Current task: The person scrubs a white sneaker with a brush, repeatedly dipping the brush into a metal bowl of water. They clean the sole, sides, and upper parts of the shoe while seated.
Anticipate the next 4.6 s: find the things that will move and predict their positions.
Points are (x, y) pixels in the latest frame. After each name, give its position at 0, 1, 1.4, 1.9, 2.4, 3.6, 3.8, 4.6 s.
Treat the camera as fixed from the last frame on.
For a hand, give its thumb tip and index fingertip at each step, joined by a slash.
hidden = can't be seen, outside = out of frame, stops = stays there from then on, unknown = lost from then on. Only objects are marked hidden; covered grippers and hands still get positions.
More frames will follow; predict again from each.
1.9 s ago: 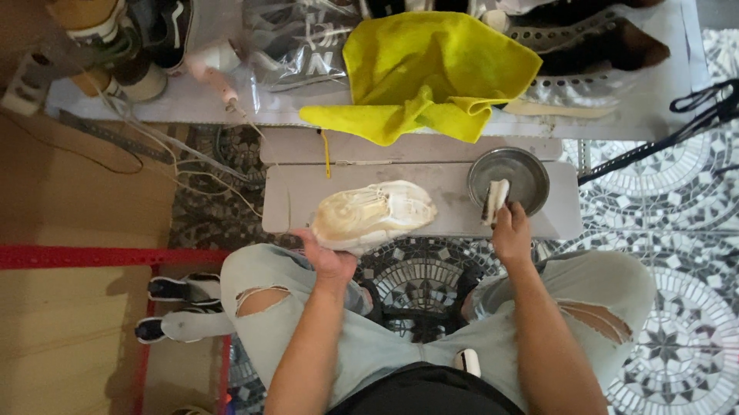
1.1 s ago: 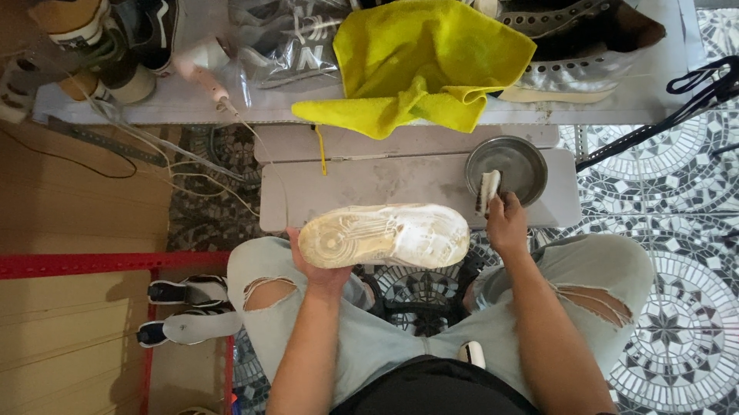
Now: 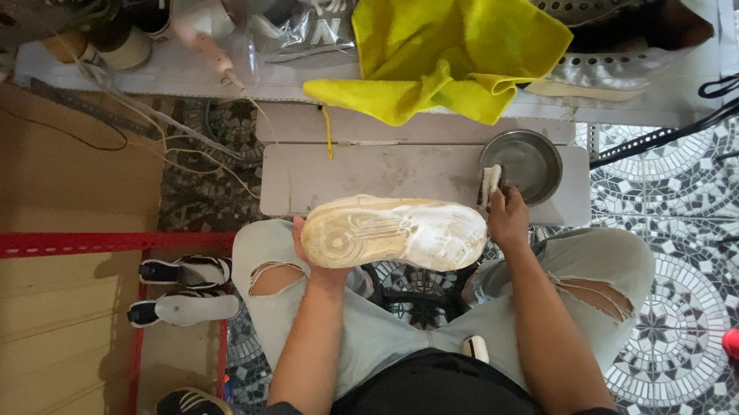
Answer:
white sneaker with tan sole: (393, 234) (381, 243) (407, 230) (408, 226) (398, 233) (379, 216) (379, 218) (371, 219)
dark-handled scrub brush with white bristles: (491, 187) (541, 164) (531, 165) (520, 165) (516, 166) (514, 162) (487, 181) (421, 204)
left hand: (303, 222)/(334, 201) (373, 279)/(366, 266) (438, 282)/(412, 275) (423, 256)/(407, 254) (392, 248)/(385, 245) (354, 215)/(359, 204) (358, 210)/(361, 207) (345, 213)/(348, 211)
right hand: (499, 191)/(498, 192) (552, 164)/(553, 167) (537, 170)/(538, 178) (518, 172)/(531, 177) (515, 173)/(532, 174) (516, 167)/(527, 169) (488, 188)/(490, 188) (416, 208)/(422, 217)

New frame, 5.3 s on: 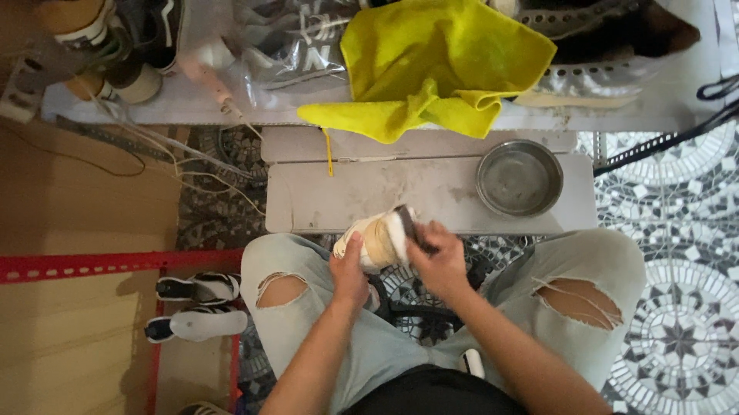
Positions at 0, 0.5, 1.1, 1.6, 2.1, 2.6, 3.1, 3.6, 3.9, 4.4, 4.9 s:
dark-handled scrub brush with white bristles: (408, 231) (411, 232) (405, 239) (412, 224) (412, 229) (421, 224) (414, 222) (419, 223) (418, 225) (414, 226) (411, 230)
left hand: (364, 226)/(356, 230) (365, 230)/(356, 237) (367, 238)/(360, 239) (360, 233)/(352, 238) (348, 238)/(351, 237) (349, 233)/(353, 232) (341, 240)/(346, 238) (346, 241)/(352, 239) (353, 238)/(354, 237) stops
right hand: (406, 238)/(411, 245) (408, 236)/(417, 247) (406, 248)/(420, 258) (411, 235)/(415, 237) (412, 233)/(413, 236) (420, 229)/(424, 230) (416, 229)/(419, 238) (416, 229)/(422, 238) (415, 230)/(419, 236) (417, 230)/(421, 239) (410, 235)/(415, 243)

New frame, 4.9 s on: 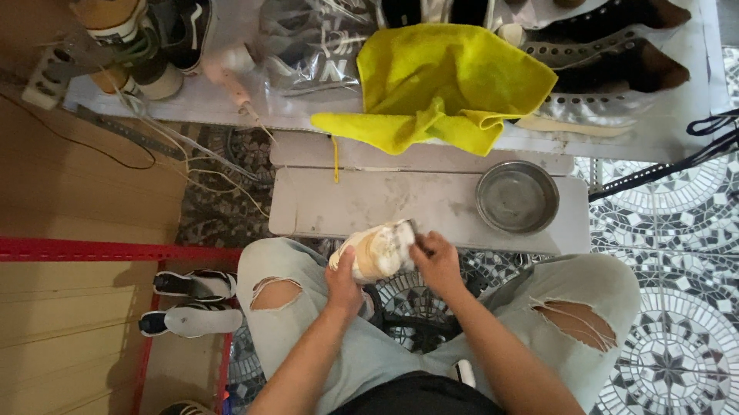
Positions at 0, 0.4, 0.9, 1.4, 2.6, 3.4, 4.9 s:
dark-handled scrub brush with white bristles: (411, 240) (411, 237) (410, 237) (415, 243) (427, 239) (431, 235) (399, 243)
left hand: (356, 244)/(357, 243) (348, 256)/(351, 256) (349, 247)/(352, 244) (361, 247)/(357, 245) (358, 242)/(356, 241) (338, 227)/(342, 229) (352, 241)/(355, 242)
right hand: (410, 244)/(414, 252) (409, 237)/(414, 246) (410, 240)/(416, 251) (410, 247)/(415, 257) (431, 239)/(428, 241) (428, 237)/(438, 233) (395, 248)/(402, 251)

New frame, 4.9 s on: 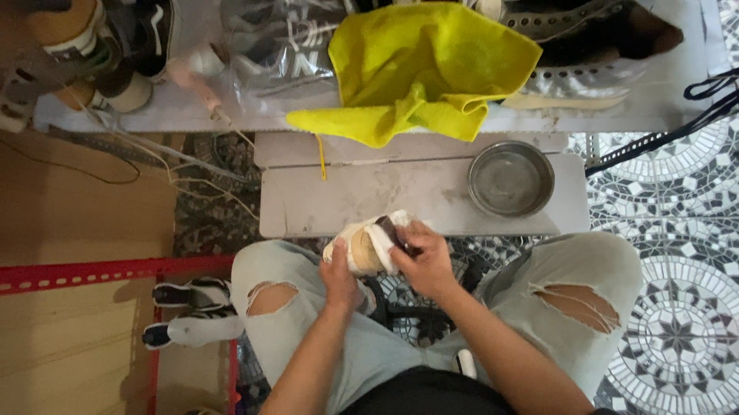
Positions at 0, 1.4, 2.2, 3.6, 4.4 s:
dark-handled scrub brush with white bristles: (390, 239) (403, 248) (413, 237) (400, 237) (402, 240)
left hand: (344, 239)/(348, 239) (360, 241)/(354, 244) (349, 246)/(347, 249) stops
right hand: (387, 244)/(395, 246) (401, 251)/(405, 250) (415, 239)/(414, 240) (395, 238)/(402, 245) (399, 241)/(404, 246)

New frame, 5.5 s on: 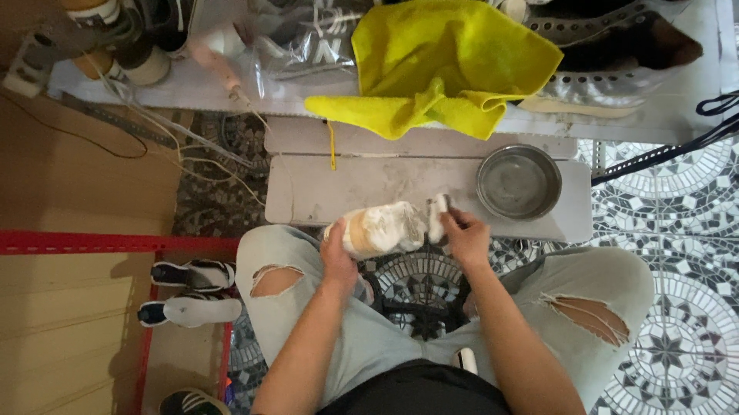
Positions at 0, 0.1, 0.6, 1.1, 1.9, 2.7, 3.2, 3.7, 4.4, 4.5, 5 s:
white sneaker with tan sole: (376, 229) (375, 231) (374, 220) (345, 209) (365, 232) (374, 234) (381, 236) (383, 240) (382, 245) stops
dark-handled scrub brush with white bristles: (440, 217) (447, 215) (473, 207) (444, 220) (453, 210) (445, 211) (427, 220) (423, 235) (417, 247) (419, 238) (425, 242)
left hand: (344, 219)/(350, 219) (338, 219)/(344, 221) (308, 216)/(338, 202) (293, 215)/(308, 199) (319, 227)/(338, 215) (332, 231)/(354, 214) (377, 241)/(373, 246) (373, 243)/(359, 249) (371, 249)/(354, 252) (371, 252)/(357, 248) (368, 256)/(347, 252)
right hand: (442, 216)/(446, 215) (444, 215)/(456, 217) (475, 211)/(482, 210) (441, 223)/(451, 217) (451, 213)/(463, 209) (445, 215)/(454, 208) (427, 225)/(433, 216) (425, 235)/(424, 232) (414, 245)/(424, 255) (419, 239)/(427, 243) (420, 239)/(427, 243)

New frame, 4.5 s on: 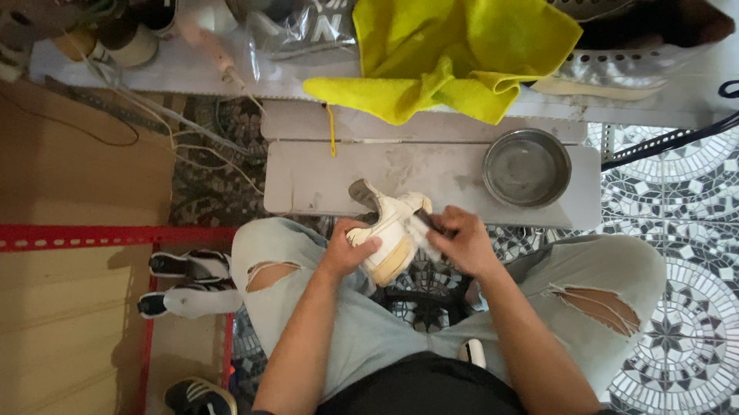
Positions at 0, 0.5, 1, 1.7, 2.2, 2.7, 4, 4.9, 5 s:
white sneaker with tan sole: (388, 235) (389, 238) (387, 237) (398, 228) (415, 217) (392, 217) (380, 212) stops
dark-handled scrub brush with white bristles: (426, 229) (430, 233) (421, 235) (414, 249) (424, 255) (478, 209) (429, 206) (401, 224) (419, 211)
left hand: (376, 244)/(360, 239) (373, 248)/(350, 243) (373, 246)/(349, 245) (388, 219)/(383, 235) (404, 210)/(409, 215) (347, 210)/(374, 203) (336, 205)/(356, 200) (344, 209)/(358, 212) (344, 206)/(358, 209)
right hand: (426, 231)/(434, 235) (426, 230)/(432, 233) (417, 231)/(425, 237) (404, 255)/(414, 252) (415, 262)/(432, 248) (490, 209)/(486, 204) (426, 215)/(427, 216) (400, 229)/(413, 237) (415, 216)/(422, 224)

